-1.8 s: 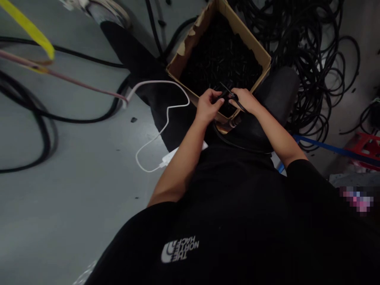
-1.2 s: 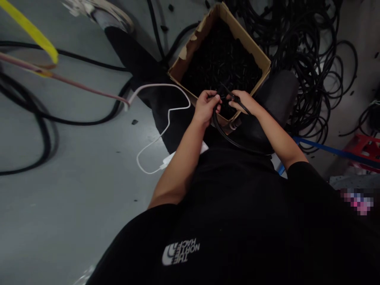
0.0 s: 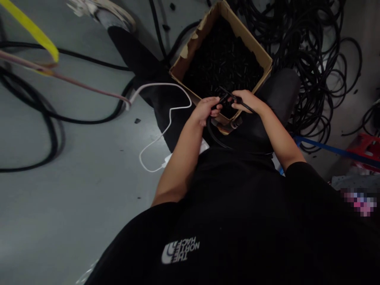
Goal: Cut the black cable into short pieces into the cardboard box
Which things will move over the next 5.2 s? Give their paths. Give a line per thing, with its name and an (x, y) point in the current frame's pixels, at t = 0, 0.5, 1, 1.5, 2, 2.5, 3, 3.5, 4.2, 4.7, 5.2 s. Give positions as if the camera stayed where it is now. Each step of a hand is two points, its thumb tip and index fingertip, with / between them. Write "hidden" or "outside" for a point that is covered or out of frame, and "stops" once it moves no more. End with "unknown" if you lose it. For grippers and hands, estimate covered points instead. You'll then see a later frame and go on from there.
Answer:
black cable: (210, 127) (216, 129) (218, 126) (211, 126) (214, 127) (217, 127) (216, 126) (217, 128) (215, 122) (214, 126) (212, 125)
left hand: (226, 95)/(216, 102) (230, 93)/(213, 96) (231, 96)/(218, 97) (225, 91)/(214, 97) (223, 86)/(213, 94) (226, 94)/(219, 96) (224, 91)/(218, 96) (228, 95)/(224, 100) (223, 91)/(216, 93) (223, 91)/(216, 97) (219, 87)/(212, 95)

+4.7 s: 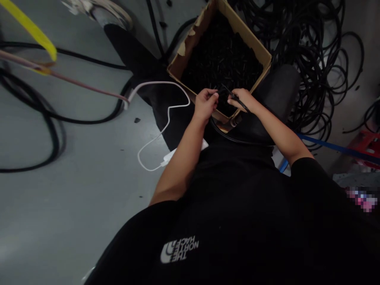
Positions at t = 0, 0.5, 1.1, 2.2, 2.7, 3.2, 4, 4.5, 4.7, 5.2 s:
left hand: (222, 88)/(215, 95) (218, 85)/(210, 93) (226, 91)/(215, 95) (221, 86)/(213, 96) (229, 93)/(216, 93) (229, 90)/(217, 97) (234, 91)/(218, 91) (224, 88)/(212, 91) (224, 83)/(215, 88) (228, 89)/(218, 93)
right hand: (228, 101)/(229, 101) (226, 103)/(228, 102) (227, 100)/(228, 100) (225, 103)/(227, 100) (226, 104)/(229, 102) (228, 106)/(226, 100) (227, 103)/(226, 99) (222, 102)/(227, 99) stops

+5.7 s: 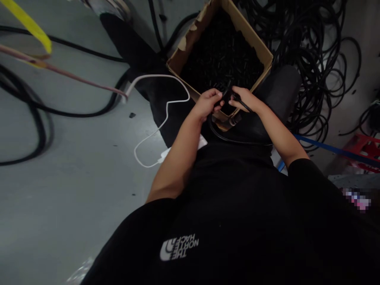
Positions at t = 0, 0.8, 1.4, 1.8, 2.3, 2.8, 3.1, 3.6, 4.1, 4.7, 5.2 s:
left hand: (228, 92)/(218, 97) (226, 88)/(213, 91) (227, 89)/(214, 90) (229, 89)/(218, 91) (226, 90)/(217, 95) (230, 97)/(220, 101) (222, 81)/(212, 87) (227, 82)/(219, 91) (232, 92)/(223, 96) (228, 95)/(220, 101) (227, 88)/(217, 90)

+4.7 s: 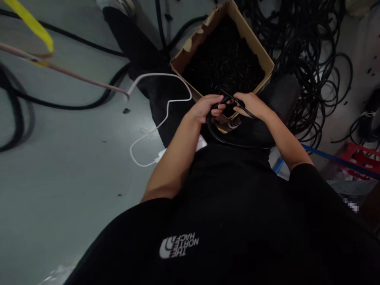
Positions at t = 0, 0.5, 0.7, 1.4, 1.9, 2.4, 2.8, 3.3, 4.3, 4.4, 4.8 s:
black cable: (210, 123) (214, 122) (225, 114) (216, 115) (217, 126) (216, 125) (215, 124) (214, 125) (213, 107) (214, 106) (215, 120)
black and orange scissors: (236, 101) (237, 97) (241, 95) (243, 96) (237, 103) (233, 103) (234, 102) (234, 102) (230, 110) (230, 109) (239, 98)
left hand: (230, 98)/(222, 103) (229, 91)/(219, 93) (226, 85)/(220, 89) (223, 79)/(221, 88) (234, 98)/(224, 98) (230, 90)/(221, 101) (230, 92)/(226, 101) (229, 90)/(225, 103) (193, 70)/(194, 81) (199, 71)/(199, 80) (226, 85)/(214, 89)
right hand: (233, 108)/(231, 104) (233, 103)/(232, 99) (228, 101)/(230, 98) (234, 104)/(232, 98) (228, 106)/(230, 106) (229, 107)/(227, 104) (231, 107)/(230, 105) (230, 109)/(229, 106) (227, 118)/(222, 113) (224, 118)/(221, 112) (234, 103)/(233, 99)

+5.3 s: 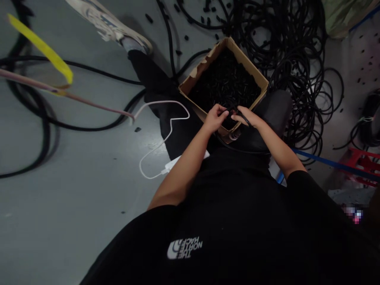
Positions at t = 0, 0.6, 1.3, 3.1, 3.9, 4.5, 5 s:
black cable: (218, 137) (216, 138) (215, 134) (208, 134) (230, 130) (228, 133) (222, 131)
black and orange scissors: (237, 112) (237, 114) (239, 113) (317, 151) (243, 117) (240, 117) (224, 109)
left hand: (234, 110)/(223, 111) (232, 109)/(224, 113) (225, 105)/(215, 109) (181, 103)/(191, 103) (233, 114)/(225, 115) (230, 116)/(226, 117) (223, 104)/(218, 110)
right hand: (230, 119)/(233, 115) (233, 119)/(231, 116) (236, 118)/(233, 114) (315, 148)/(304, 147) (234, 117)/(232, 112) (232, 116)/(230, 113) (250, 109)/(241, 105)

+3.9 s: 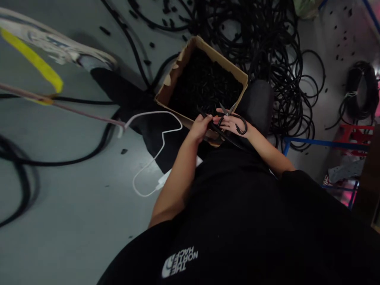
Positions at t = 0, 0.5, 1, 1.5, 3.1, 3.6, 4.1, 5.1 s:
black cable: (218, 131) (218, 134) (210, 132) hidden (209, 133) (208, 133) (205, 130) (203, 137)
black and orange scissors: (229, 114) (226, 115) (207, 110) hidden (216, 113) (223, 108) (227, 107) (220, 118)
left hand: (218, 113)/(210, 116) (215, 116)/(212, 118) (205, 105)/(201, 112) unknown
right hand: (219, 116)/(216, 111) (217, 115)/(214, 113) (233, 104)/(223, 102) (236, 99)/(221, 99) (217, 117)/(220, 106) (213, 117)/(219, 111) (224, 126)/(222, 118) (209, 126)/(224, 123)

